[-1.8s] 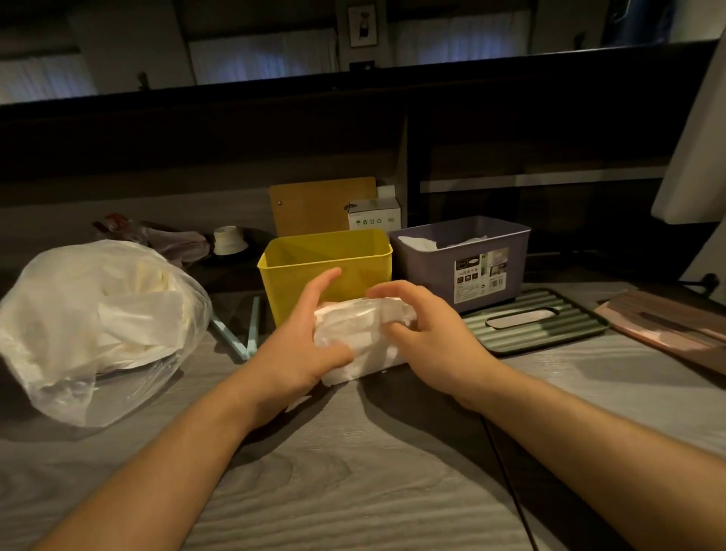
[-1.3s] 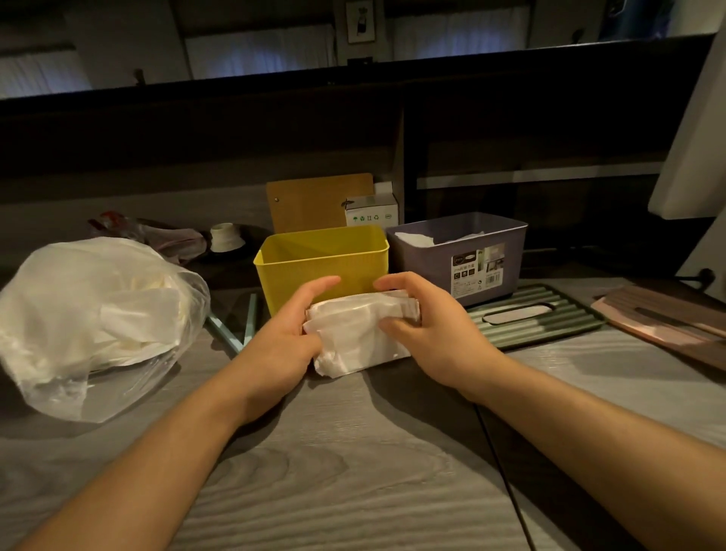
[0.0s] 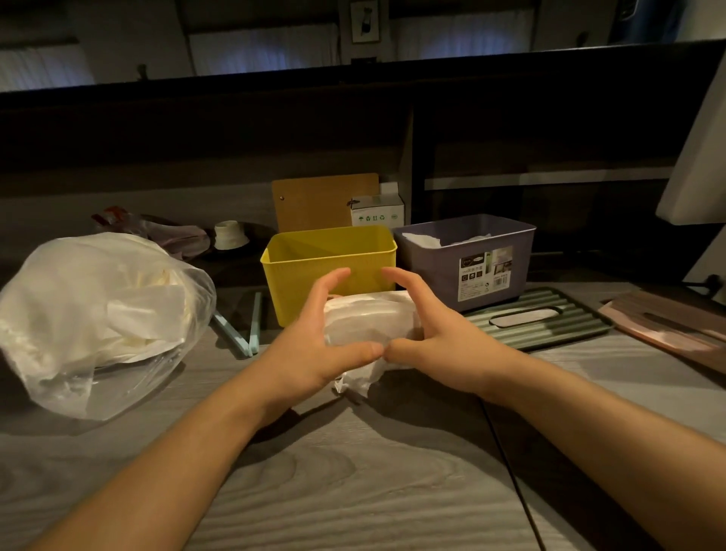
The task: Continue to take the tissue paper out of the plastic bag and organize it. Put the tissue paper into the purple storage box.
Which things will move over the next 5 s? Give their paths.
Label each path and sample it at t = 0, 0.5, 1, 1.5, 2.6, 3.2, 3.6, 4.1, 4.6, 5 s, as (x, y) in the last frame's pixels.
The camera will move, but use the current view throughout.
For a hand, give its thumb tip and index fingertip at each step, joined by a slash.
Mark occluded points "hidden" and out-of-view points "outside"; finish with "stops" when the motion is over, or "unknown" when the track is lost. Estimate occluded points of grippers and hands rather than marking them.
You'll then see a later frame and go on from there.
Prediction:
first stack of white tissues: (369, 333) (372, 333) (373, 324) (373, 328) (375, 331) (401, 289) (486, 198) (463, 234) (457, 242) (463, 241)
left hand: (389, 339)/(351, 260) (395, 338)/(366, 268) (351, 345)/(355, 282) (377, 318)/(375, 280) (370, 299)/(355, 261) (389, 323)/(387, 289) (380, 318)/(393, 311) (379, 320)/(398, 313) stops
right hand: (380, 349)/(374, 265) (377, 321)/(377, 270) (388, 331)/(390, 259) (376, 300)/(389, 239) (390, 334)/(390, 256) (407, 258)/(439, 220) (486, 191)/(485, 182) (486, 234)/(482, 219) (467, 253)/(476, 258) (470, 255)/(474, 258)

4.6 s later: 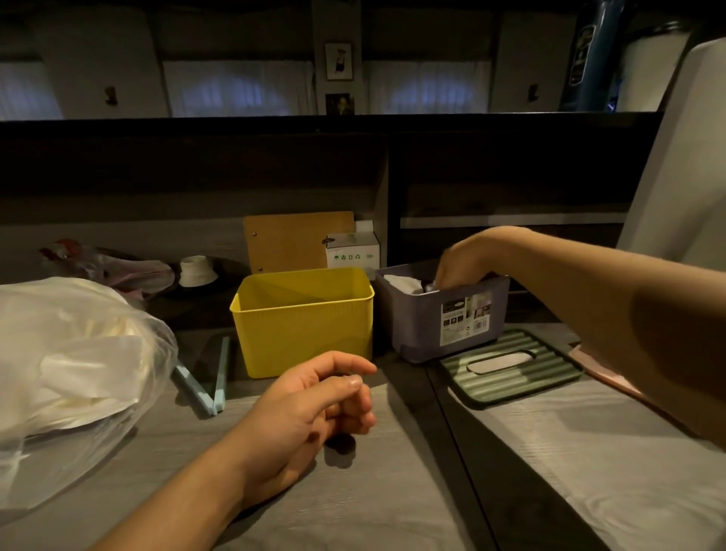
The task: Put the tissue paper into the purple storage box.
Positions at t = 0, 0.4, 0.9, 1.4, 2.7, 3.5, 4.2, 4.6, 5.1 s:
first stack of white tissues: (432, 287) (438, 287) (444, 285) hidden hidden hidden (452, 281) stops
clear plastic bag of tissues: (66, 382) (66, 382) (66, 382) (66, 382) (19, 371) (23, 374) (29, 378) (34, 379) (39, 397)
second stack of white tissues: hidden hidden hidden hidden hidden hidden (109, 399) (114, 456) (306, 444)
left hand: (360, 381)/(379, 371) (358, 383)/(376, 371) (360, 377)/(376, 369) (230, 386)/(249, 389) (33, 471)/(72, 481) (39, 468)/(80, 462) (21, 481)/(72, 463) (36, 446)/(63, 441) (286, 517)/(296, 431)
right hand: (443, 298)/(451, 302) (445, 300)/(450, 303) (453, 295)/(457, 296) (222, 288)/(203, 305) (73, 416)/(95, 352) (88, 393)/(99, 365) (129, 415)/(104, 403) (139, 489)/(118, 462) (355, 446)/(291, 403)

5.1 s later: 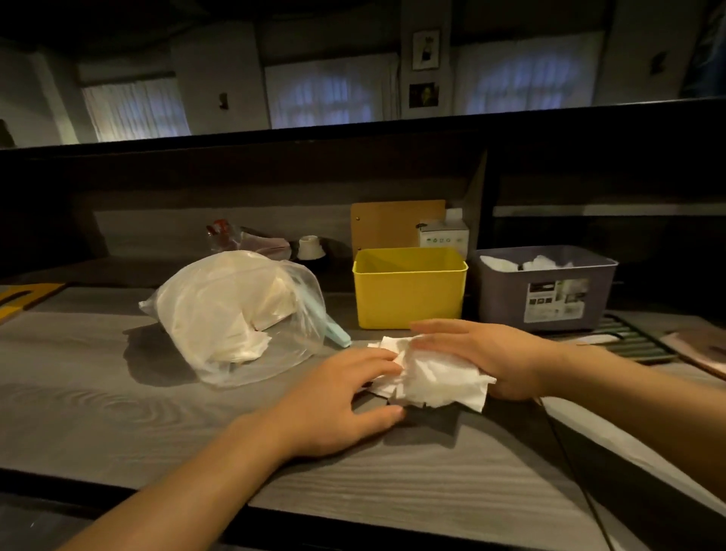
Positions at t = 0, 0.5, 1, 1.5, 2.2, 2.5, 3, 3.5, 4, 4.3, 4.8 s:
second stack of white tissues: (414, 369) (425, 364) (408, 346) (404, 335) (394, 323) (388, 328) (387, 327) (381, 328) (382, 328) (369, 320) (382, 322)
loose white tissue sheets: (446, 383) (482, 381) (463, 386) (451, 387) (451, 387) (451, 387) (451, 387) (451, 387) (450, 385) (430, 356) (444, 397)
left hand: (404, 409)/(407, 360) (433, 383)/(444, 344) (410, 345)/(426, 342) (408, 324)/(407, 322) (393, 348)/(385, 271) (380, 348)/(378, 272) (377, 334)/(380, 288) (376, 320)/(378, 309) (379, 322)/(381, 314) (387, 315)/(386, 310) (378, 324)/(390, 316)
right hand: (450, 380)/(402, 341) (516, 341)/(469, 343) (484, 371)/(456, 354) (474, 318)/(457, 267) (403, 329)/(395, 274) (404, 329)/(391, 273) (409, 308)/(409, 307) (424, 315)/(418, 308) (422, 355)/(414, 345) (421, 308)/(417, 298) (421, 360)/(390, 349)

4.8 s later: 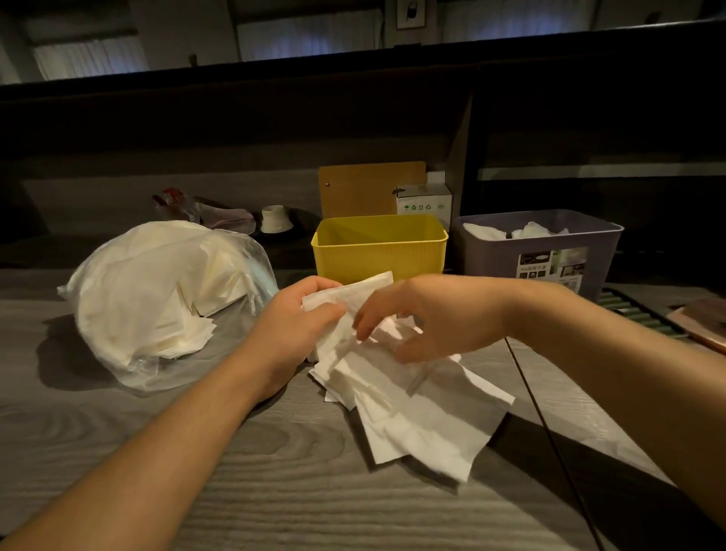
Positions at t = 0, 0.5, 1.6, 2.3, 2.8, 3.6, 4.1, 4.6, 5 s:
second stack of white tissues: (344, 306) (349, 307) (353, 314) (348, 308) (345, 310) (365, 325) (361, 313) stops
loose white tissue sheets: (414, 398) (413, 395) (413, 402) (413, 402) (424, 427) (428, 445) stops
left hand: (339, 308)/(352, 299) (342, 308)/(353, 297) (358, 313)/(356, 281) (337, 310)/(334, 272) (336, 321)/(340, 270) (348, 327)/(363, 263) (350, 329)/(332, 235) (352, 288)/(332, 239) (365, 319)/(345, 250)
right hand: (388, 351)/(351, 339) (391, 329)/(378, 325) (381, 292)/(361, 269) (396, 302)/(391, 304) (361, 331)/(370, 351) (374, 336)/(364, 248) (385, 315)/(371, 240) (383, 304)/(371, 257) (379, 314)/(370, 262)

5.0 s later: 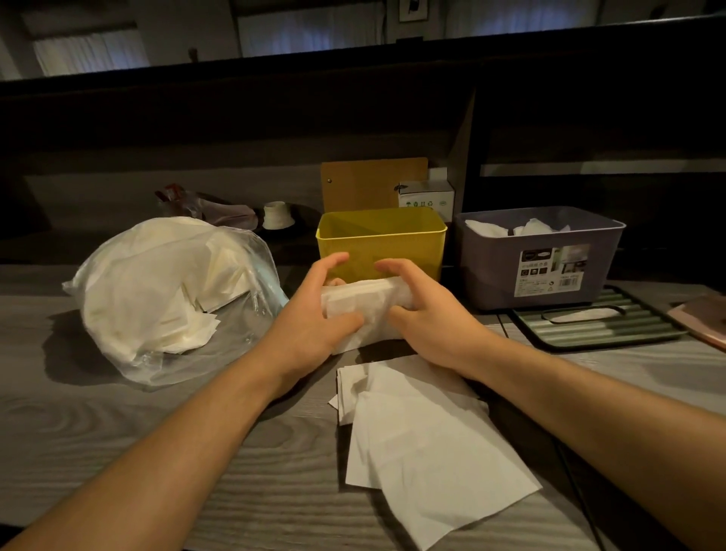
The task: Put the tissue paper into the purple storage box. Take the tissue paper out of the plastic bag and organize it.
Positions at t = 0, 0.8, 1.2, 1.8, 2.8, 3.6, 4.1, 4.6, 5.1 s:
second stack of white tissues: (365, 310) (365, 312) (361, 313) (382, 275) (536, 222) (559, 224) stops
loose white tissue sheets: (429, 444) (429, 444) (429, 444) (429, 444) (429, 444) (429, 444) (417, 412) (415, 368) (410, 367)
left hand: (367, 315)/(348, 246) (350, 316)/(357, 265) (335, 293)/(334, 244) (362, 296)/(363, 278) (360, 303)/(374, 302) (367, 309)/(379, 309) (379, 333)/(387, 330) (404, 364)/(390, 328) (377, 333)/(377, 342)
right hand: (382, 310)/(372, 258) (385, 310)/(380, 277) (382, 307)/(373, 247) (394, 253)/(416, 208) (562, 213)/(553, 149) (499, 187)/(498, 189) (395, 395)/(380, 349) (413, 317)/(408, 298) (389, 373)/(382, 346)

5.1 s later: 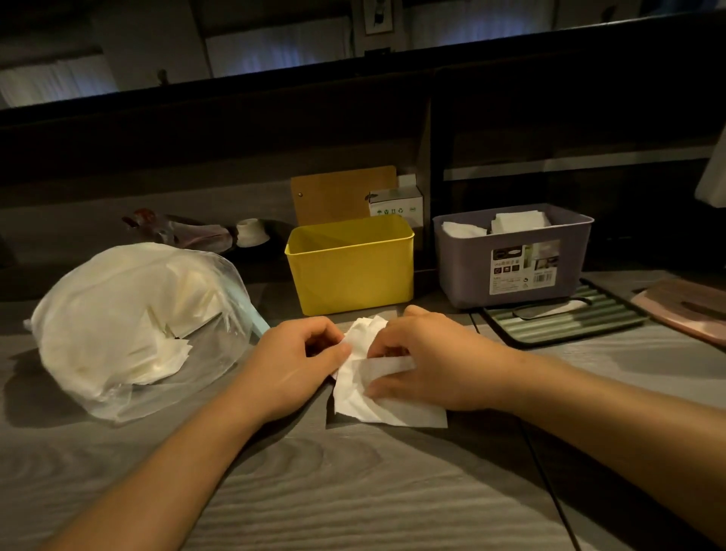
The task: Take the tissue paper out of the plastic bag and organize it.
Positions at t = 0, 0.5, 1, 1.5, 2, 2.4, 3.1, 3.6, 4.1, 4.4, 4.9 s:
loose white tissue sheets: (383, 377) (374, 344) (361, 334) (346, 327) (357, 345) (376, 358) (377, 358) (374, 345) (365, 330) (362, 321) (357, 317)
left hand: (351, 345)/(351, 354) (337, 322)/(347, 324) (318, 308)/(335, 298) (307, 298)/(317, 290) (331, 323)/(344, 313) (371, 341)/(366, 332) (354, 341)/(361, 333) (362, 335)/(355, 323) (331, 313)/(354, 291) (337, 311)/(350, 292) (330, 308)/(339, 290)
right hand: (363, 385)/(357, 358) (367, 317)/(378, 322) (406, 298)/(395, 298) (379, 351)/(383, 312) (405, 330)/(370, 283) (387, 318)/(363, 269) (397, 325)/(366, 275) (415, 279)/(403, 250) (395, 298)/(369, 293) (400, 304)/(378, 302) (390, 300)/(368, 305)

